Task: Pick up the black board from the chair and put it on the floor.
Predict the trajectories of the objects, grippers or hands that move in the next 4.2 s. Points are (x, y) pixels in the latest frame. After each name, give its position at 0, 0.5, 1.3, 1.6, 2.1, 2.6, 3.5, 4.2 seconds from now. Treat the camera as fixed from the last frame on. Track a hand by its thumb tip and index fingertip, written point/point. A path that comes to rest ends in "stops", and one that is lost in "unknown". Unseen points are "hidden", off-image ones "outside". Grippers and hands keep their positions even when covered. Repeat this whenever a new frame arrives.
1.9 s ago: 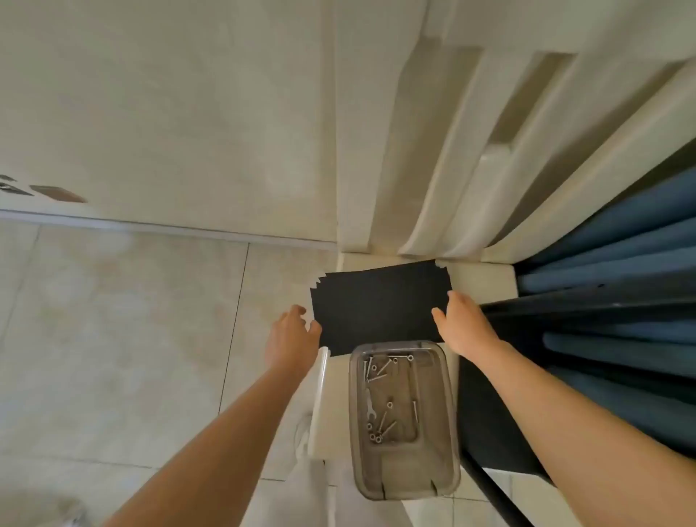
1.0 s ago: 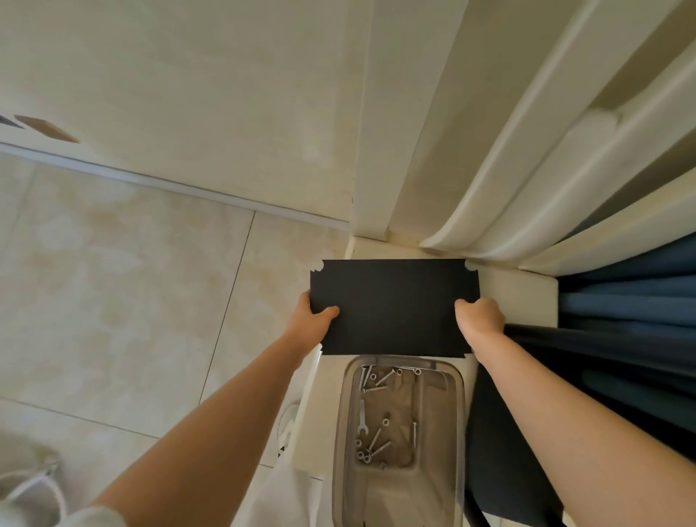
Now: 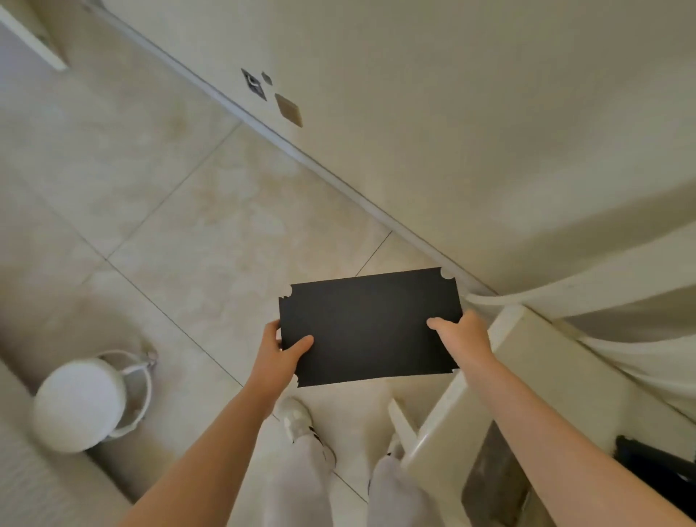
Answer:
stack of black notched boards: (371, 327) (81, 308) outside outside outside (61, 36) (173, 147) (177, 155)
left hand: (306, 334)/(288, 320) outside outside outside outside (15, 62)/(16, 77) (155, 167)/(149, 166) (159, 174)/(153, 180)
right hand: (430, 320)/(441, 322) (165, 271)/(202, 243) outside outside outside (91, 1)/outside (188, 130)/(195, 123) (196, 138)/(202, 129)

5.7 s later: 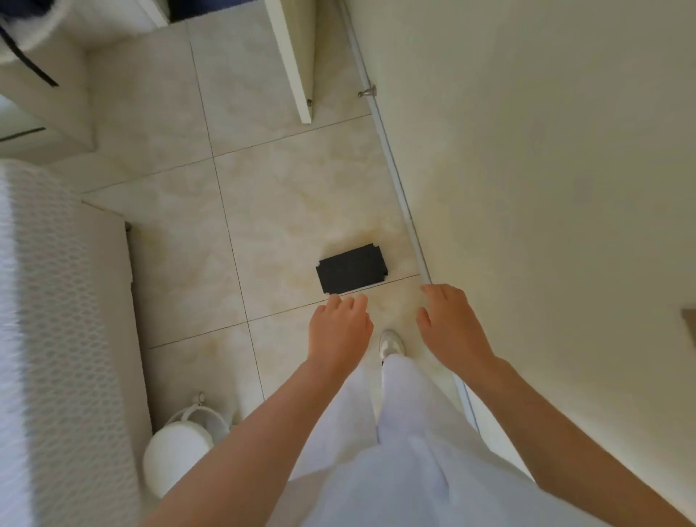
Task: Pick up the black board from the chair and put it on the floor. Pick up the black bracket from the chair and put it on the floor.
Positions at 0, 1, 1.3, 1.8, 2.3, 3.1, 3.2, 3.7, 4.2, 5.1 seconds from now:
left hand: (357, 310)/(357, 304) outside outside outside outside outside outside outside outside unknown
right hand: (424, 304)/(424, 284) outside outside outside outside outside outside outside outside unknown

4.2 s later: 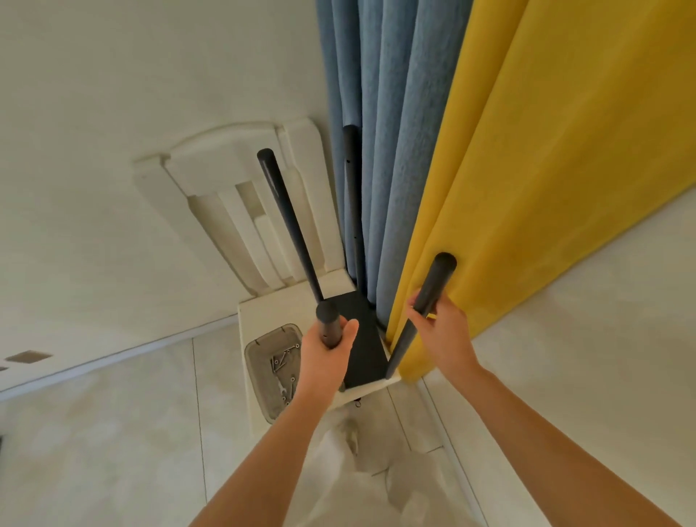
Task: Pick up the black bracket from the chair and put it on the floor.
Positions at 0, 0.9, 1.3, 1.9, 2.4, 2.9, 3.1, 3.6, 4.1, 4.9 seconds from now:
black four-post bracket: (353, 328) (373, 408) (364, 457) outside outside outside outside outside outside outside
left hand: (353, 321)/(349, 328) (307, 342)/(304, 367) outside outside outside outside outside outside outside outside
right hand: (405, 307)/(414, 297) (419, 333)/(428, 301) (377, 471)/(390, 453) outside outside outside outside outside outside outside

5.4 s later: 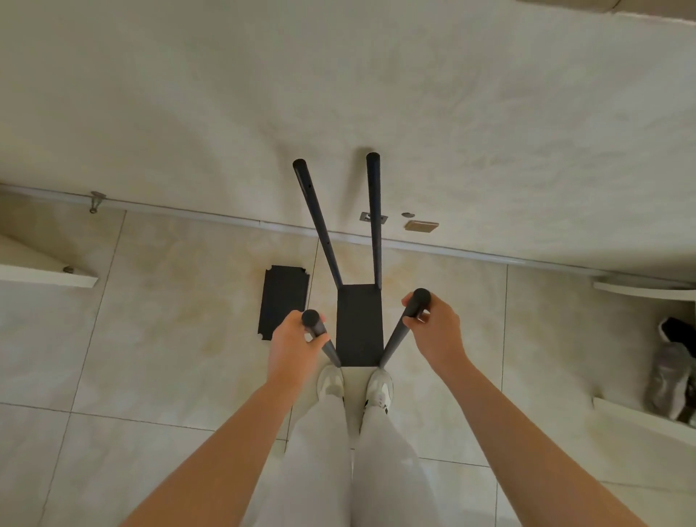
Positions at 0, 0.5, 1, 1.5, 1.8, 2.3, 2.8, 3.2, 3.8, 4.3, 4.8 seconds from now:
black four-post bracket: (359, 315) (355, 309) (355, 310) (355, 310) (358, 303) (360, 304) (361, 292) stops
left hand: (325, 333)/(317, 321) (334, 332)/(329, 319) (343, 346)/(335, 337) (343, 373)/(337, 359) (355, 367)/(348, 352) (347, 380)/(341, 364) (360, 375)/(358, 361) (446, 389)/(448, 366) outside outside outside
right hand: (409, 319)/(405, 305) (410, 329)/(401, 315) (405, 337)/(404, 327) (406, 374)/(403, 355) (417, 369)/(413, 353) (415, 371)/(413, 355) (453, 392)/(454, 371) (531, 468)/(528, 437) outside outside outside

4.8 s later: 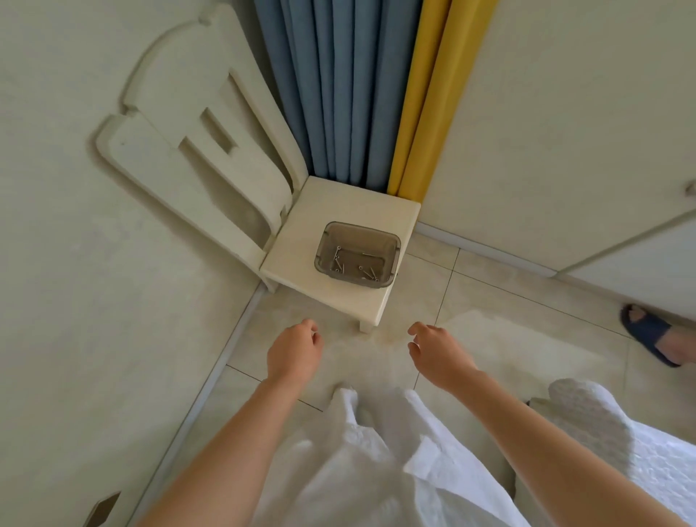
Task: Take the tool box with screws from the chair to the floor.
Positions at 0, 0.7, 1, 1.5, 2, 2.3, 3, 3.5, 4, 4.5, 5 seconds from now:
translucent plastic box of screws: (358, 255) (358, 255) (358, 255) (361, 256) (362, 245) (363, 233) (306, 349) outside outside outside outside
left hand: (311, 332)/(313, 328) (342, 253)/(344, 257) (325, 251)/(325, 253) (329, 251)/(318, 245) (319, 246)/(319, 249) (321, 253)/(320, 254) (299, 442)/(297, 449) outside outside outside outside
right hand: (414, 337)/(411, 327) (426, 240)/(422, 240) (402, 255)/(405, 256) (395, 260)/(393, 263) (400, 238)/(398, 235) (397, 212)/(389, 204) (286, 274)/(277, 272) outside outside outside outside

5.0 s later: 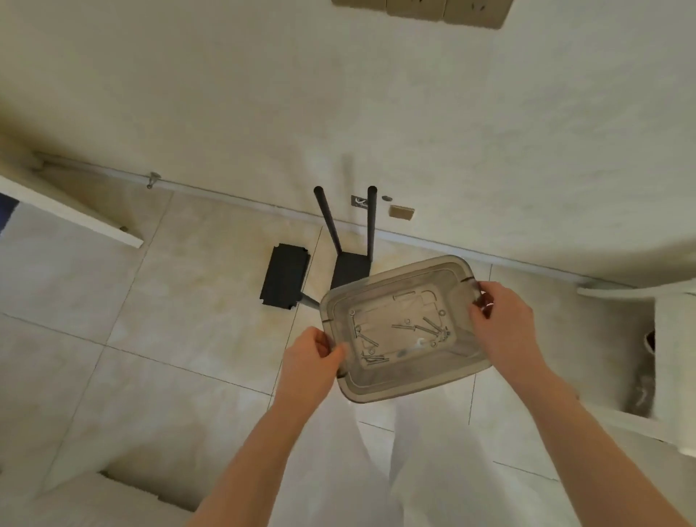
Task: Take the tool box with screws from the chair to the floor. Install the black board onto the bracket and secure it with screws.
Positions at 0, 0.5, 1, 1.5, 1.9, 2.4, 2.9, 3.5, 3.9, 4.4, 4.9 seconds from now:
translucent plastic box of screws: (406, 328) (436, 350) (448, 353) (425, 334) (424, 329) (424, 331) (432, 325) stops
left hand: (342, 341)/(333, 346) (383, 337)/(374, 331) (414, 336)/(409, 341) (406, 335)/(401, 340) (408, 339)/(407, 343) (403, 324)/(402, 312) (407, 322)/(411, 319) (395, 321)/(397, 315) (347, 327)/(349, 324) (316, 305)/(308, 293) (321, 301)/(317, 292)
right hand: (476, 304)/(473, 284) (518, 359)/(526, 336) (497, 361)/(503, 347) (459, 332)/(452, 327) (453, 318)/(451, 305) (440, 339)/(460, 338) (447, 333)/(464, 325) (443, 324)/(452, 314) (395, 326)/(397, 313) (362, 308)/(368, 291) (363, 302)/(367, 293)

